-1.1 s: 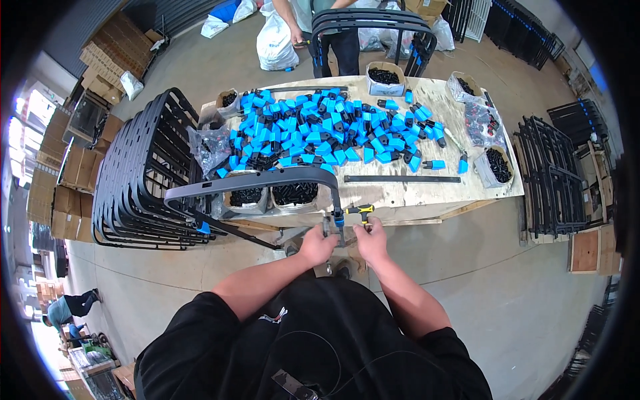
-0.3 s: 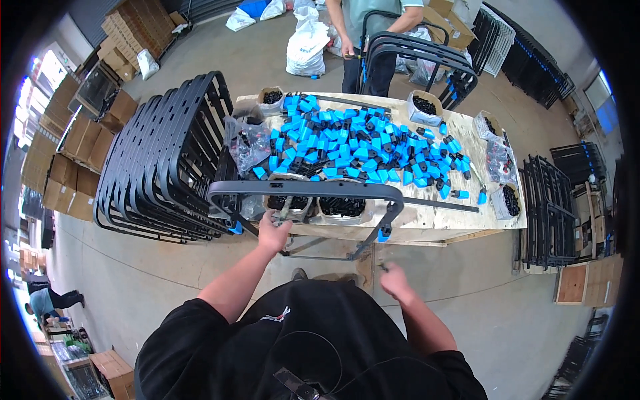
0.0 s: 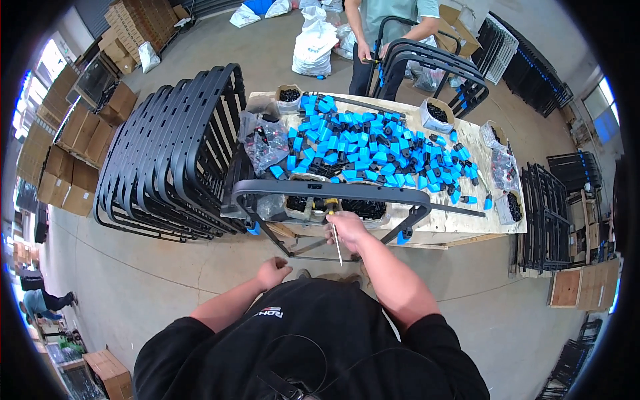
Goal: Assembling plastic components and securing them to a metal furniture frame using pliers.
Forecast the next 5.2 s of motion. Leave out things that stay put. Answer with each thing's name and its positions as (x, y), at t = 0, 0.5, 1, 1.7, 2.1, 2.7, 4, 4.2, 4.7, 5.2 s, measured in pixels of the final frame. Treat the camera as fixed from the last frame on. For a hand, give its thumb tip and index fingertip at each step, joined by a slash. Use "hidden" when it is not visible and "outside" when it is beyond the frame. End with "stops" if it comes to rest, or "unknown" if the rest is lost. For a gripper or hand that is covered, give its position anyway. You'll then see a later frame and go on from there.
dark gray metal furniture frame: (332, 189) (337, 192) (332, 193) (335, 199) (330, 199) (331, 205) (332, 209) (335, 206) (335, 192) (335, 192)
yellow and black screwdriver: (333, 218) (321, 192) stops
left hand: (289, 266)/(283, 259) (259, 235)/(250, 228) (259, 220)/(245, 217) (256, 230)/(254, 234) (256, 229)/(253, 234) (260, 238)/(246, 222) (261, 236)/(255, 228) (266, 236)/(258, 228) (246, 155)/(245, 157) (284, 152)/(283, 136)
right hand: (329, 220)/(327, 223) (381, 258)/(387, 258) (398, 232)/(405, 237) (395, 236)/(398, 240) (399, 232)/(404, 240) (396, 242)/(407, 235) (422, 162)/(431, 152) (357, 133)/(366, 127) (349, 168)/(356, 169) (348, 168)/(354, 170)

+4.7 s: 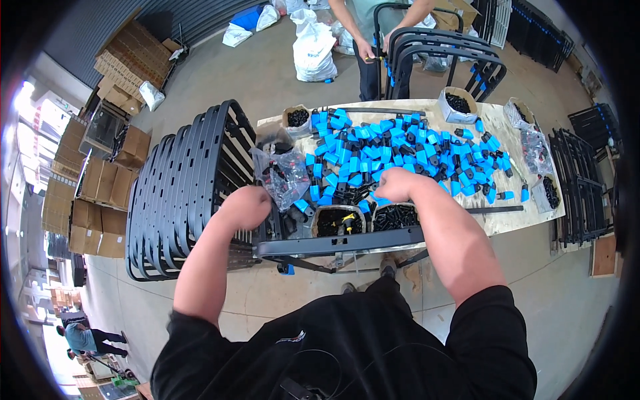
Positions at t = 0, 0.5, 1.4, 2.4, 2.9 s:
small red and black plastic insert: hidden hidden (308, 217) (339, 236) (340, 235)
left hand: (263, 205)/(263, 204) (305, 181)/(301, 163) (314, 226)/(324, 208) (334, 247)/(338, 232) (334, 253)/(339, 227)
right hand: (376, 196)/(384, 193) (375, 196)/(381, 195) (378, 189)/(385, 185) (377, 187)/(386, 184) (375, 186)/(384, 179)

